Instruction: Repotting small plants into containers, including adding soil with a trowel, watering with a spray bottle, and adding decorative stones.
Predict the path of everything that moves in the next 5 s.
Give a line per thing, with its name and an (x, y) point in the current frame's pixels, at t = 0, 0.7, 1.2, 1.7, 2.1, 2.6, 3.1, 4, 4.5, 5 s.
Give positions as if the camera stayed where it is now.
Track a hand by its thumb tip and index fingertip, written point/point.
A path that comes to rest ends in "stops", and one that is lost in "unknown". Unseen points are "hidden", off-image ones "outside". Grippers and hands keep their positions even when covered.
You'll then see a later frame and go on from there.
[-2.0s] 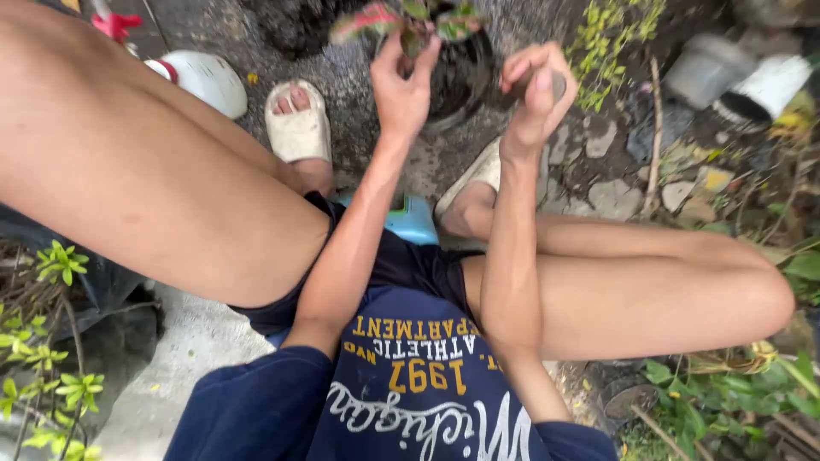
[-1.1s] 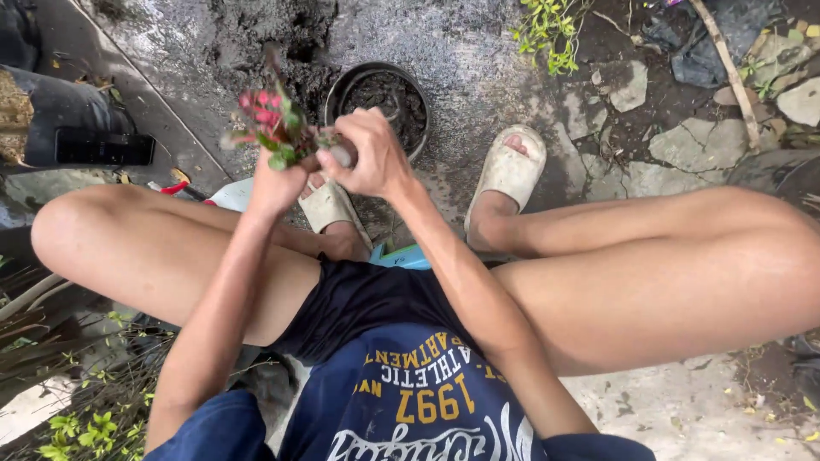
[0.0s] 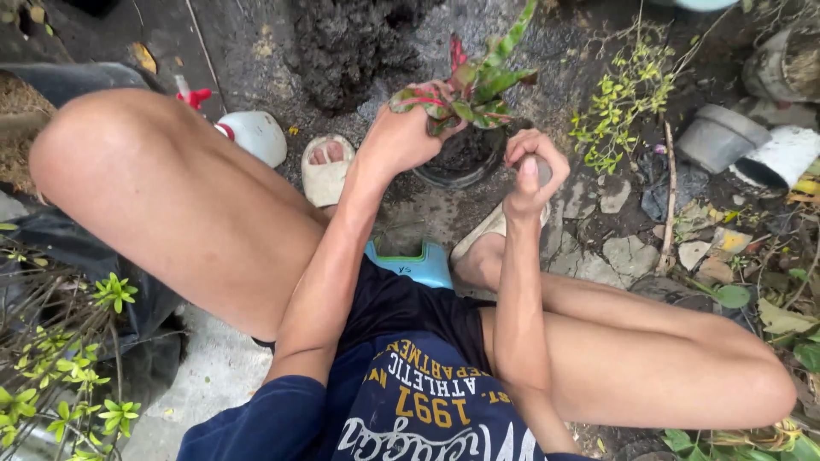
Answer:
small plant with red and green leaves: (468, 92) (475, 78) (450, 101) (491, 161) (504, 161) (516, 142) (490, 126) (435, 92) (441, 90) (443, 91)
metal hand trowel with wooden handle: (523, 143) (533, 151) (536, 170) (582, 85) outside outside (458, 11) (573, 173) (528, 156) (511, 161)
left hand: (451, 125)/(452, 117) (487, 116)/(474, 100) (472, 130)/(478, 117) (437, 185)/(467, 159) (440, 167)/(458, 167) (458, 201)/(473, 142) (453, 155)/(461, 132) (447, 125)/(441, 124) (450, 121)/(443, 113) (456, 123)/(446, 110)
right hand: (527, 157)/(510, 163) (530, 145)/(512, 155) (587, 148)/(550, 160) (703, 96)/(651, 96) outside outside outside/(523, 16) (670, 207)/(627, 219) (566, 173)/(535, 188) (549, 148)/(517, 167)

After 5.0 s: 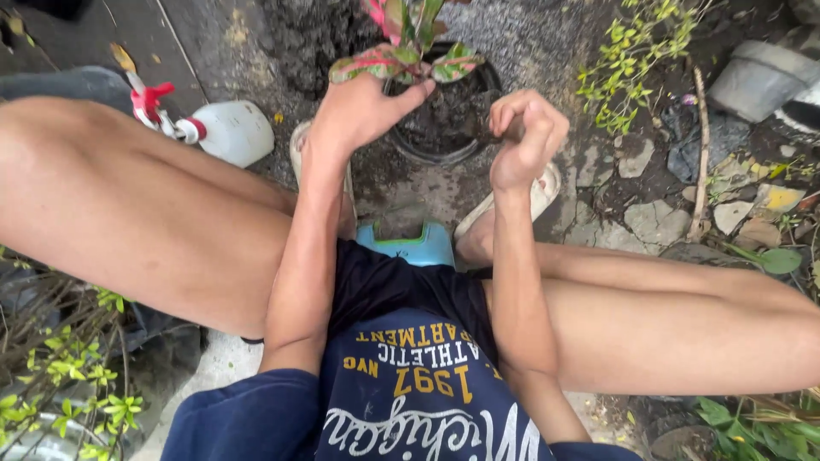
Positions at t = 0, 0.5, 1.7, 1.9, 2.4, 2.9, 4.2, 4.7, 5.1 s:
small plant with red and green leaves: (410, 51) (419, 56) (416, 60) (416, 55) (421, 61) (429, 52) (416, 51) (426, 60) (428, 65)
metal hand trowel with wooden handle: (489, 124) (485, 123) (481, 118) (485, 119) (497, 114) (485, 115) (467, 111) (490, 123) (491, 114)
left hand: (427, 86)/(419, 73) (423, 89)/(417, 74) (417, 93)/(405, 79) (419, 88)/(408, 72) (428, 94)/(383, 127) (430, 90)/(398, 107) (424, 90)/(418, 74) (425, 91)/(416, 86) (421, 105)/(411, 100)
right hand: (529, 105)/(499, 130) (545, 97)/(510, 118) (531, 92)/(500, 112) (539, 91)/(501, 112) (549, 103)/(515, 118) (531, 113)/(500, 131) (489, 105)/(467, 128) (534, 112)/(500, 127) (529, 112)/(497, 131)

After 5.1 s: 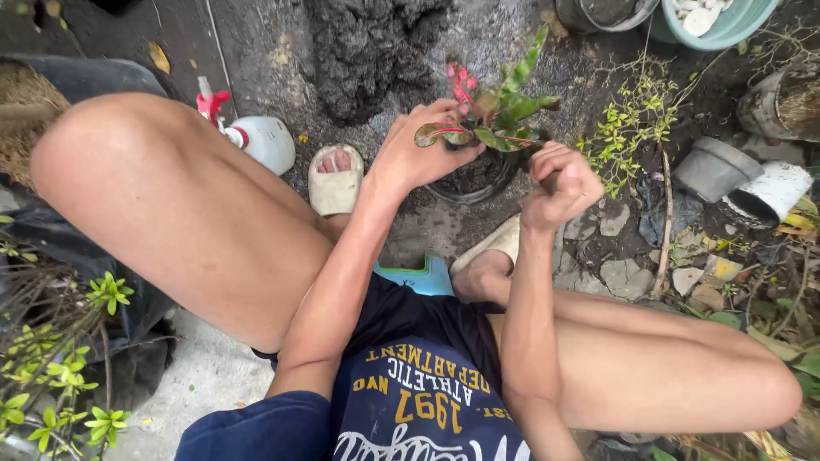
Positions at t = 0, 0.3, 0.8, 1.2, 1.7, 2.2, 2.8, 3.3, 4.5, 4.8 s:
small plant with red and green leaves: (491, 115) (492, 117) (490, 117) (493, 110) (495, 101) (498, 112) (494, 124) (513, 141) (573, 117) (566, 122)
metal hand trowel with wooden handle: (536, 164) (527, 164) (530, 178) (537, 169) (539, 163) (542, 175) (526, 190) (560, 184) (490, 50) (533, 74)
left hand: (481, 148)/(466, 142) (480, 149)/(472, 137) (478, 151)/(463, 141) (484, 145)/(465, 126) (486, 137)/(483, 131) (492, 144)/(474, 128) (487, 153)/(472, 134) (479, 169)/(479, 171) (519, 149)/(518, 140) (507, 154)/(512, 145)
right hand: (572, 167)/(536, 179) (562, 170)/(533, 183) (573, 186)/(534, 195) (575, 175)/(538, 185) (574, 171)/(543, 182) (582, 161)/(547, 173) (574, 162)/(548, 176) (684, 168)/(640, 184) (504, 61)/(516, 60) (545, 83)/(558, 85)

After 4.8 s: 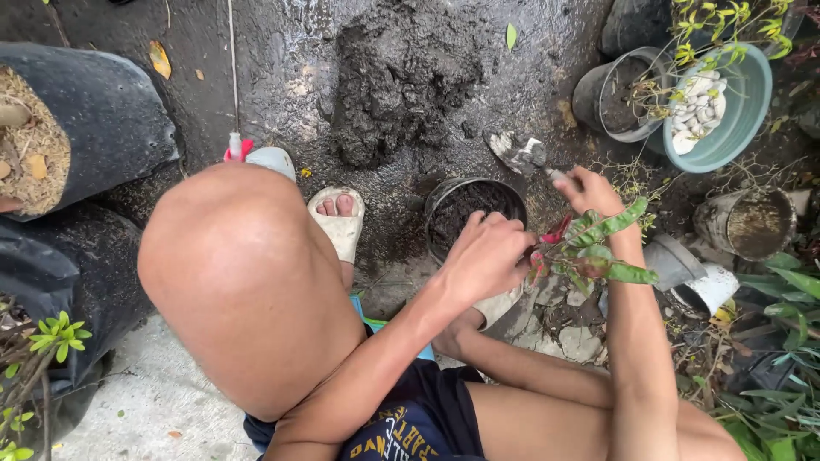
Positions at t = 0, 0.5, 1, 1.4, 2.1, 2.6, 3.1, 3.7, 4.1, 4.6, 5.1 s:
small plant with red and green leaves: (583, 250) (577, 242) (557, 205) (522, 189) (524, 219) (529, 222) (529, 229) (533, 229) stops
metal hand trowel with wooden handle: (543, 168) (484, 125) (587, 197) (588, 304) (526, 286) (518, 292) (523, 290) (534, 295) (526, 287) (528, 277) (530, 278)
left hand: (523, 263)/(528, 253) (524, 255)/(518, 251) (527, 250)/(517, 229) (511, 219)/(494, 220) (514, 243)/(511, 223) (520, 245)/(511, 230) (524, 250)/(515, 234) (525, 251)/(517, 239) (525, 254)/(522, 242) (517, 257)/(502, 257) (521, 261)/(515, 253)
right hand: (554, 182)/(563, 182) (490, 141)/(497, 145) (586, 215)/(592, 208) (605, 335)/(612, 319) (537, 321)/(547, 300) (549, 328)/(539, 304) (545, 328)/(540, 304) (558, 329)/(553, 308) (536, 322)/(543, 296) (554, 317)/(544, 291) (558, 312)/(542, 292)

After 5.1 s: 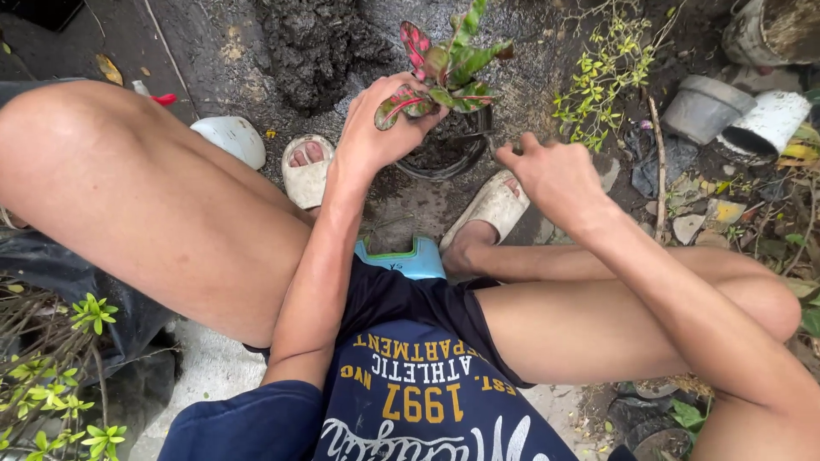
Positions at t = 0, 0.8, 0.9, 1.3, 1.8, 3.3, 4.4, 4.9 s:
small plant with red and green leaves: (445, 77) (444, 83) (442, 86) (451, 88) (448, 84) (469, 86) (495, 100) (524, 138)
metal hand trowel with wooden handle: (488, 143) (483, 149) (476, 149) (491, 141) (501, 129) (523, 99) (400, 21) outside
left hand: (442, 110)/(437, 107) (439, 116)/(435, 102) (443, 113)/(440, 106) (434, 127)/(430, 102) (427, 123)/(424, 99) (456, 122)/(451, 110) (441, 149)/(439, 93) (464, 162)/(484, 132)
right hand: (529, 171)/(505, 155) (499, 163)/(504, 160) (491, 163)/(490, 150) (509, 148)/(506, 138) (512, 134)/(515, 128) (534, 115)/(545, 109) (436, 16)/(399, 10) (499, 7)/outside

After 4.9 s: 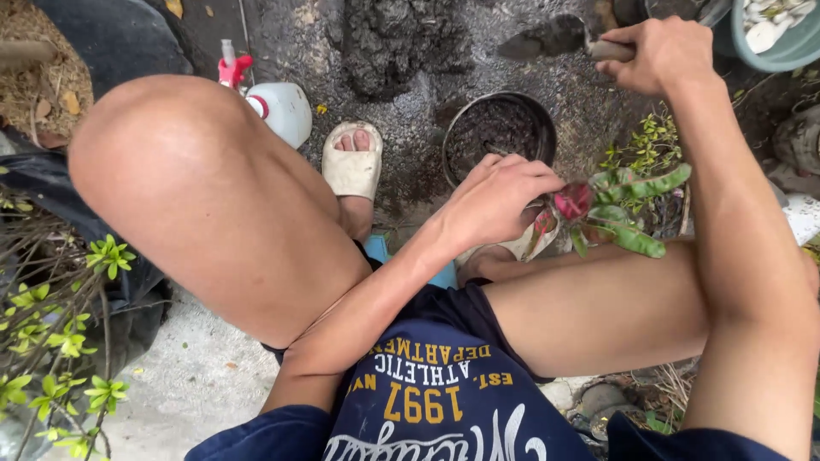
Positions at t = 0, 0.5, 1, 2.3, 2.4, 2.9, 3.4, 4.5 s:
small plant with red and green leaves: (600, 207) (596, 201) (601, 211) (587, 252) (585, 253) (591, 244) (595, 238) (608, 205)
metal hand trowel with wooden handle: (584, 44) (493, 65) (524, 70) (557, 163) (557, 162) (567, 146) (570, 147) (595, 77)
left hand: (533, 210)/(562, 188) (521, 211)/(557, 182) (530, 222)/(558, 189) (519, 270)/(562, 218) (516, 269)/(560, 219) (516, 255)/(557, 209) (525, 246)/(561, 204) (524, 211)/(560, 188)
right hand: (599, 62)/(610, 33) (503, 73)/(512, 61) (531, 88)/(539, 62) (589, 193)/(575, 165) (588, 191)/(575, 163) (606, 171)/(592, 146) (613, 183)/(591, 151) (627, 115)/(642, 94)

